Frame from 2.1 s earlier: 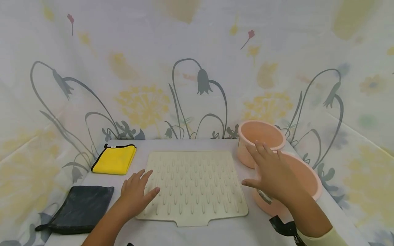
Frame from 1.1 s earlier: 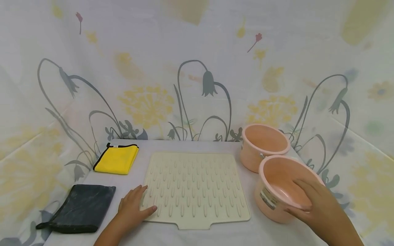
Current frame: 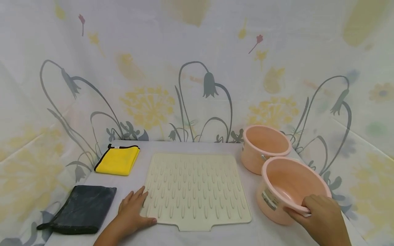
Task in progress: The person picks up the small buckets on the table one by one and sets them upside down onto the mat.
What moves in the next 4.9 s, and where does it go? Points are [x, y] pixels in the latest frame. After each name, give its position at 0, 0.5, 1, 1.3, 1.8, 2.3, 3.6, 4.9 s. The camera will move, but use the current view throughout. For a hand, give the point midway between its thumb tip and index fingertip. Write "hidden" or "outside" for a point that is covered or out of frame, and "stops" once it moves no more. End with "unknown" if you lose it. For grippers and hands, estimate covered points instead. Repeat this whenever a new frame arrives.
small pink plastic bucket: [292, 191] [292, 193] [285, 192] [275, 188] [253, 178] [232, 176] [208, 170] [202, 171]
right hand: [294, 213] [296, 213] [294, 213] [283, 209] [267, 200] [246, 191] [227, 182] [222, 185]

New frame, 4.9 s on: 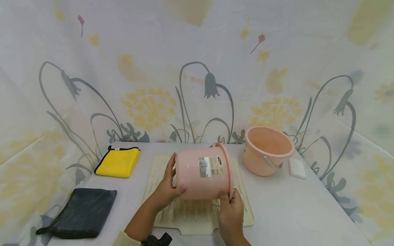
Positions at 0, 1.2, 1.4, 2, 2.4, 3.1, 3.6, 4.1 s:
small pink plastic bucket: [204, 174] [195, 172] [192, 171] [178, 170] [168, 166] [150, 162] [140, 159] [140, 157]
left hand: [185, 167] [175, 164] [172, 164] [158, 163] [148, 161] [128, 155] [120, 149] [125, 146]
right hand: [223, 188] [218, 189] [225, 187] [242, 198] [245, 209] stops

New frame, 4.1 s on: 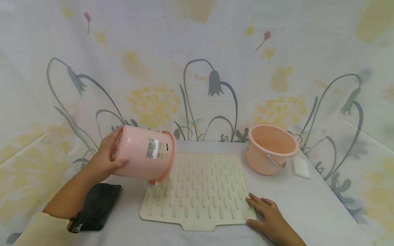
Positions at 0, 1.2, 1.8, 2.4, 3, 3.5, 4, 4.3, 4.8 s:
small pink plastic bucket: [144, 154] [174, 173] [173, 173] [175, 171] stops
left hand: [129, 142] [183, 157] [185, 154] [187, 153] [182, 154] [166, 163] [157, 184] [157, 194] [158, 205]

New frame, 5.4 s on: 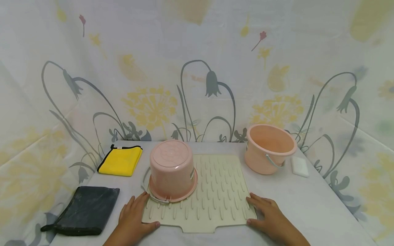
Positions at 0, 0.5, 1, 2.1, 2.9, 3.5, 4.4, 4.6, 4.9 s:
small pink plastic bucket: [270, 149] [270, 149] [270, 149] [271, 149] [270, 149] [267, 147] [246, 151] [242, 153] [242, 158]
right hand: [247, 209] [251, 193] [262, 166] [262, 159] [265, 158] [264, 159] [256, 166] [256, 167] [255, 169]

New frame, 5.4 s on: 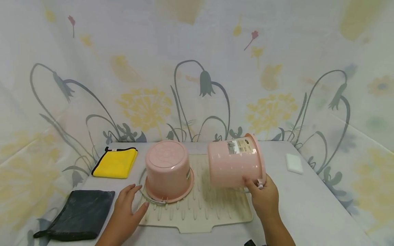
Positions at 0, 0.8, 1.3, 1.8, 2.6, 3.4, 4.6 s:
small pink plastic bucket: [236, 162] [233, 166] [233, 166] [233, 167] [229, 161] [220, 150] [216, 154]
left hand: [149, 193] [198, 173] [212, 163] [211, 160] [210, 159] [201, 142] [223, 142]
right hand: [249, 173] [247, 178] [247, 179] [247, 179] [249, 179] [242, 212] [243, 210]

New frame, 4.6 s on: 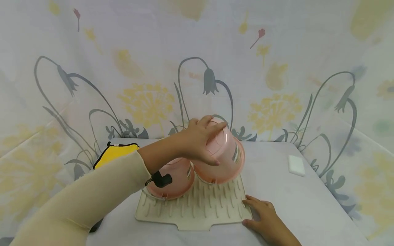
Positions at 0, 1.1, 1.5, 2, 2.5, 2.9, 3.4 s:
small pink plastic bucket: [218, 154] [218, 156] [223, 162] [223, 169] stops
left hand: [225, 142] [236, 149] [238, 150] [241, 154] [244, 154] stops

